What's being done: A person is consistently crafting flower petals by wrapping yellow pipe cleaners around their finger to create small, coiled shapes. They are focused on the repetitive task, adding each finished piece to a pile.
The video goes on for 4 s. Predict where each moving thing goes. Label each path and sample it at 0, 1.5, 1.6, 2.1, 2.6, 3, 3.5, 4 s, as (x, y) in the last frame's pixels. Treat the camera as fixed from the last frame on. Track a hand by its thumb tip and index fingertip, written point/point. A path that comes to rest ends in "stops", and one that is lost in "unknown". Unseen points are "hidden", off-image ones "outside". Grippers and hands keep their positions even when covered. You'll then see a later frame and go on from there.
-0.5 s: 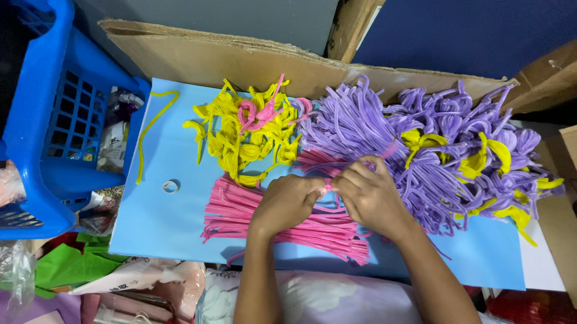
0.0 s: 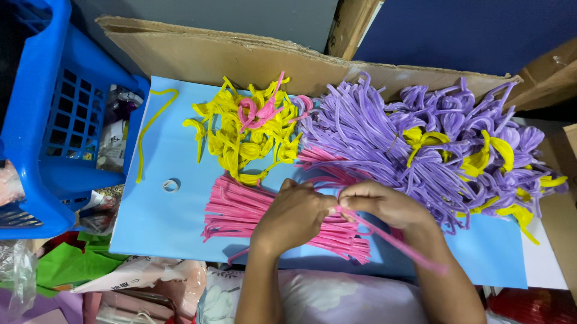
pink pipe cleaner: (343, 211) (337, 195) (339, 195) (353, 181) (344, 186) (348, 183) (353, 181) (339, 152)
left hand: (326, 211)/(331, 220) (329, 202)/(312, 214) (330, 199)/(320, 213) (336, 191)/(344, 187) (333, 191)/(334, 202) (336, 188)/(339, 194) (338, 194)/(341, 197) (344, 148)/(356, 160)
right hand: (340, 204)/(342, 218) (352, 202)/(342, 196) (352, 201)/(345, 197) (352, 181)/(354, 186) (351, 190)/(344, 185) (349, 181)/(356, 190) (352, 184)/(354, 192) (351, 174)/(339, 173)

